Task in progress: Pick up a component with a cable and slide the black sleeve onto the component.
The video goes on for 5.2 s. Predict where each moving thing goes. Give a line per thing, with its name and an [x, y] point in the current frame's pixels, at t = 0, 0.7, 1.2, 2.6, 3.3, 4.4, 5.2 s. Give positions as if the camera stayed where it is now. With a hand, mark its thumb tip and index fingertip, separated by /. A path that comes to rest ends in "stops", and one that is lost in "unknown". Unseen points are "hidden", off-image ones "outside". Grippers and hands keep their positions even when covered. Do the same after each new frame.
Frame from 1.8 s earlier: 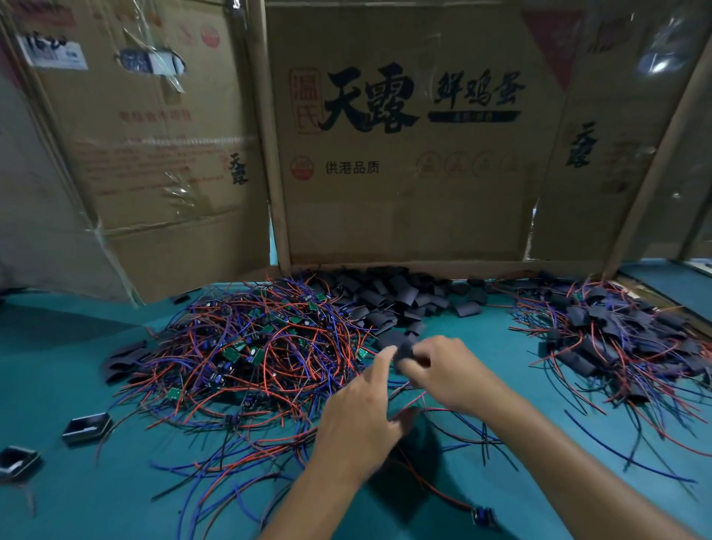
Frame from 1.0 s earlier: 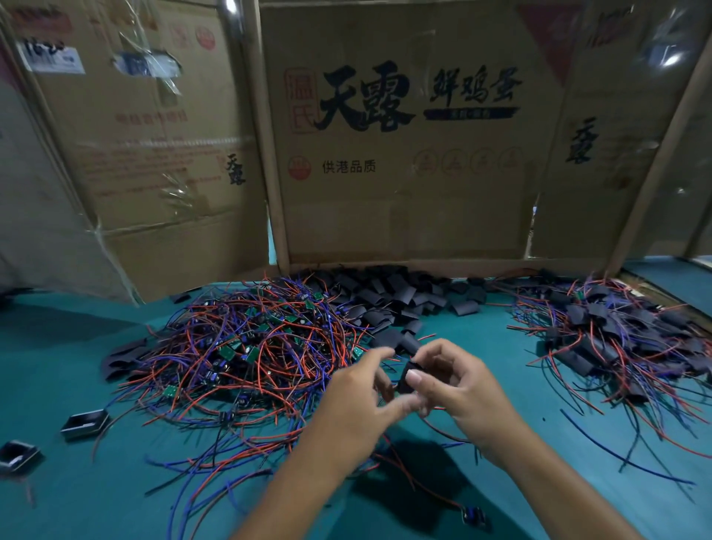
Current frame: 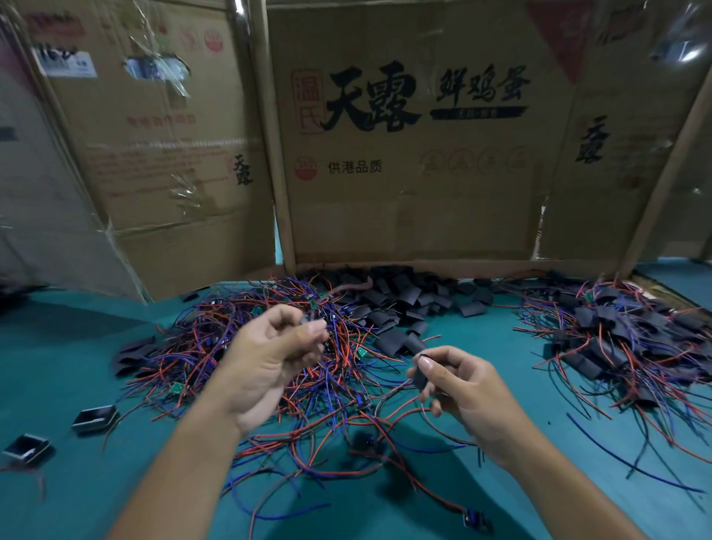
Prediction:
black sleeve: [421, 376] [432, 353] [455, 342] [442, 339] [439, 340] [420, 370] [417, 372]
small circuit board with red and blue wires: [308, 331] [375, 389] [375, 407] [370, 406] [361, 429] [390, 399] [400, 393]
left hand: [321, 332]/[301, 325] [404, 388]/[380, 387] [394, 410]/[382, 392] [387, 363]/[392, 388] [385, 361]/[393, 390] [403, 407]/[405, 380] [410, 406]/[400, 394]
right hand: [420, 363]/[413, 365] [442, 345]/[415, 338] [474, 331]/[443, 325] [453, 340]/[439, 324] [446, 349]/[438, 323] [431, 350]/[420, 356] [428, 363]/[414, 353]

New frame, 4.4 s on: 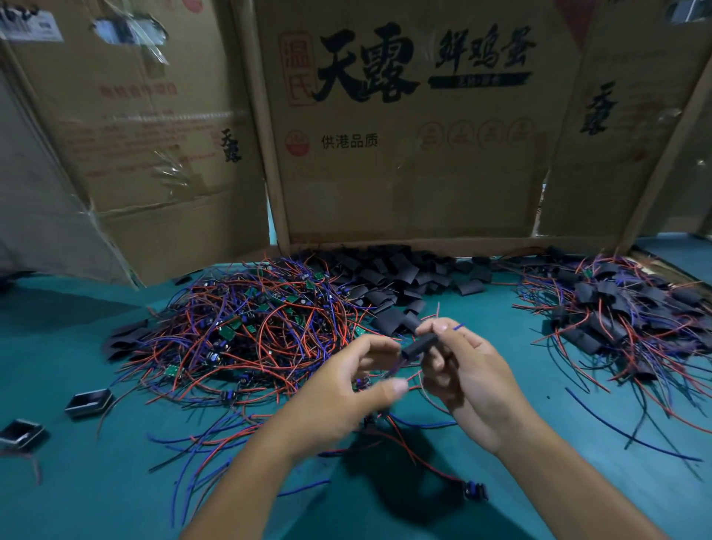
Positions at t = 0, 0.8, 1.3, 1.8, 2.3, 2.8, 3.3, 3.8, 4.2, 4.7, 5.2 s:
black sleeve: [419, 346] [417, 349] [413, 347] [414, 345] [415, 350] [410, 354] [406, 363] [525, 290] hidden hidden hidden
small circuit board with red and blue wires: [389, 376] [399, 370] [394, 356] [395, 356] [397, 357] [400, 358] [403, 364] [523, 292] hidden hidden hidden
black sleeve: hidden hidden hidden hidden hidden hidden hidden [408, 324] [408, 324] [399, 321] [371, 366]
left hand: [403, 384]/[404, 357] [409, 383]/[399, 371] [401, 368]/[392, 359] [398, 369]/[392, 361] [393, 369]/[387, 358] [396, 364]/[384, 354] [404, 373]/[391, 368] [390, 372]/[382, 383] [383, 371]/[375, 377] [376, 368]/[366, 381] [392, 379]/[391, 349]
right hand: [430, 326]/[419, 333] [428, 338]/[414, 330] [418, 348]/[400, 336] [414, 357]/[407, 342] [410, 359]/[401, 339] [405, 364]/[398, 343] [402, 353]/[398, 354] [529, 278]/[514, 272] [585, 258]/[617, 249] [403, 327]/[423, 326] [376, 369]/[385, 360]

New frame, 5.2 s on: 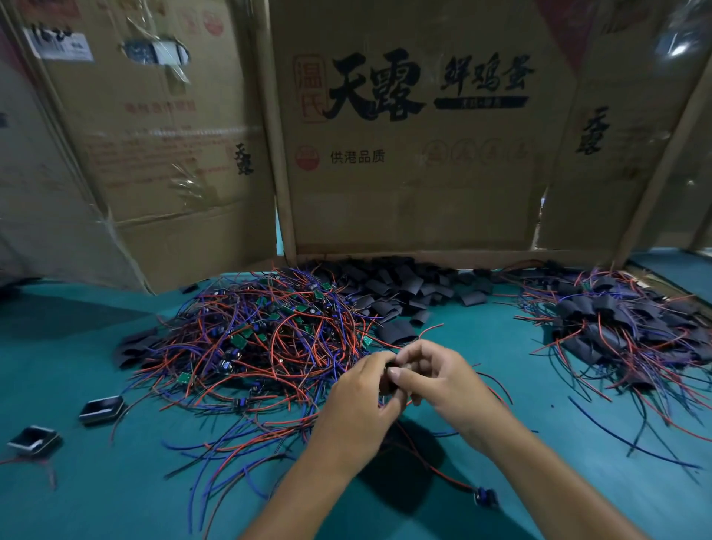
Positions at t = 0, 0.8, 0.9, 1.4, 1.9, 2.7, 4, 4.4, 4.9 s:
black sleeve: [393, 373] [421, 360] [420, 362] [422, 361] [422, 365] [426, 356] [431, 352] [435, 345] [459, 335]
small circuit board with red and blue wires: hidden [273, 320] [274, 319] [285, 292] [295, 313] [320, 263] [392, 375] [388, 373] [384, 378]
left hand: [404, 387]/[403, 358] [273, 330]/[276, 310] [278, 324]/[280, 307] [291, 294]/[292, 278] [300, 299]/[303, 316] [327, 274]/[313, 228] [417, 369]/[416, 350] [403, 354]/[410, 375] [395, 352]/[405, 368]
right hand: [388, 377]/[396, 369] [410, 355]/[407, 372] [407, 355]/[406, 372] [410, 354]/[406, 373] [408, 356]/[406, 376] [415, 352]/[404, 364] [417, 343]/[395, 352] [432, 333]/[405, 340] [451, 326]/[430, 321]

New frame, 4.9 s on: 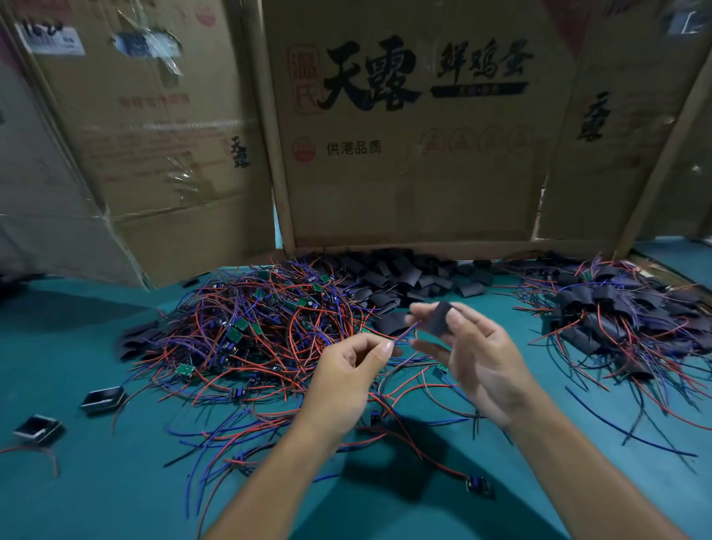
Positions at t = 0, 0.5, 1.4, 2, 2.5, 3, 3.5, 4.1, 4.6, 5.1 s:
black sleeve: [438, 320] [438, 316] [398, 370] [390, 362] [407, 362] [415, 360] [422, 346] [422, 341] [417, 344] [415, 349]
small circuit board with red and blue wires: [376, 367] [377, 371] [381, 390] [385, 379] [393, 377] [397, 373] [401, 356] [398, 347] [402, 346] [407, 351]
left hand: [387, 341]/[397, 357] [388, 346]/[398, 361] [377, 369]/[395, 356] [407, 368]/[406, 347] [419, 378]/[418, 374] [415, 385]/[410, 351] [407, 368]/[401, 355] [399, 354]/[394, 349] [401, 344]/[397, 341] [399, 360]/[400, 349]
right hand: [443, 314]/[422, 310] [444, 313]/[424, 304] [406, 334]/[387, 359] [419, 323]/[414, 340] [468, 296]/[454, 308] [415, 349]/[409, 343] [424, 350]/[415, 333] [424, 348]/[410, 330] [413, 352]/[403, 335] [412, 360]/[399, 341]

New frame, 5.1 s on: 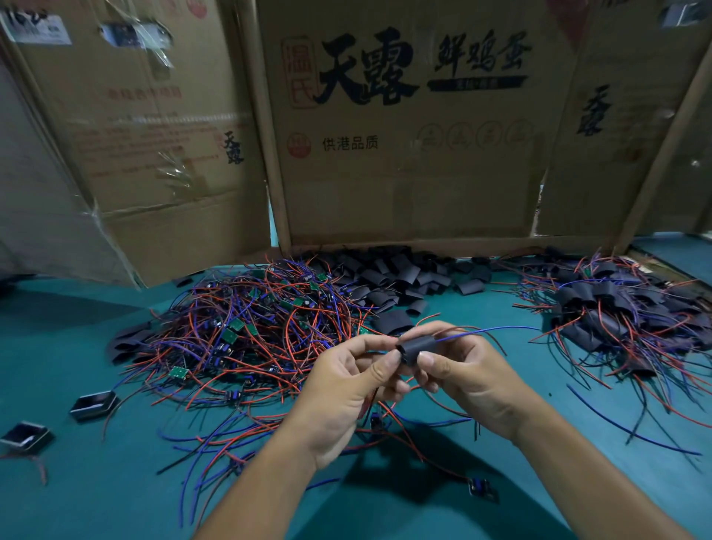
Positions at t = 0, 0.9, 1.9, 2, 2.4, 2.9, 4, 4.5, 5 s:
black sleeve: [416, 350] [483, 306] hidden hidden hidden hidden hidden hidden hidden
small circuit board with red and blue wires: [407, 352] [480, 308] hidden hidden hidden hidden hidden hidden hidden
black sleeve: hidden hidden [405, 300] [415, 314] [405, 360] [424, 347] [445, 331] [452, 326] [467, 316]
left hand: [400, 361]/[400, 350] [403, 361]/[405, 369] [377, 358]/[367, 356] [393, 369]/[373, 331] [408, 378]/[400, 339] [391, 386]/[379, 311] [381, 351]/[384, 351] [424, 382]/[411, 385] [412, 349]/[396, 369]
right hand: [414, 362]/[399, 342] [480, 296]/[492, 288] [389, 311]/[409, 283] [381, 318]/[403, 305] [408, 331]/[370, 366] [419, 349]/[405, 345] [451, 315]/[429, 329] [461, 309]/[437, 321] [479, 300]/[456, 313]

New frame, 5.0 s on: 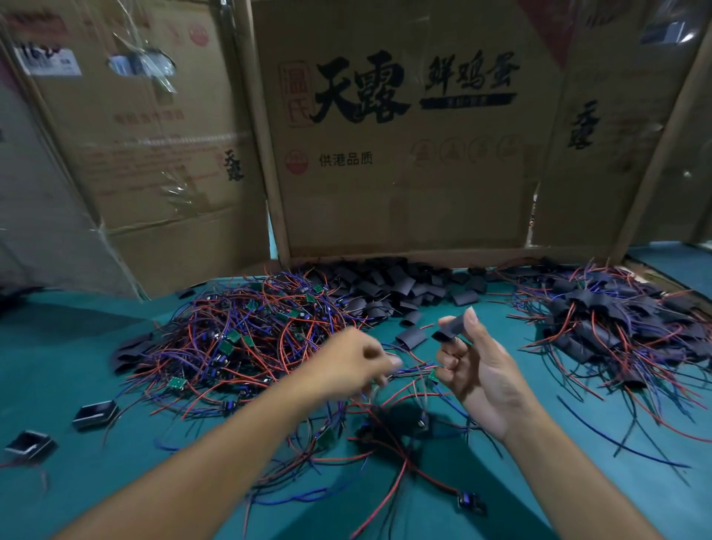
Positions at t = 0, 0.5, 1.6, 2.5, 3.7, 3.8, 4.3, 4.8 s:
black sleeve: [452, 328] [438, 334] [410, 370] [398, 375] [436, 328] [432, 331] [442, 325] [435, 327]
small circuit board with red and blue wires: hidden [293, 306] [324, 356] [361, 397] [335, 364] [336, 365] [333, 360] [332, 368]
left hand: [400, 360]/[385, 379] [282, 316]/[292, 311] [334, 330]/[352, 349] [386, 391]/[395, 379] [339, 346]/[356, 362] [342, 348]/[358, 366] [336, 345]/[352, 361] [343, 351]/[358, 371]
right hand: [462, 312]/[441, 325] [446, 320]/[425, 332] [421, 365]/[388, 364] [401, 360]/[372, 353] [428, 341]/[429, 312] [422, 348]/[424, 316] [434, 340]/[437, 309] [425, 341]/[428, 311]

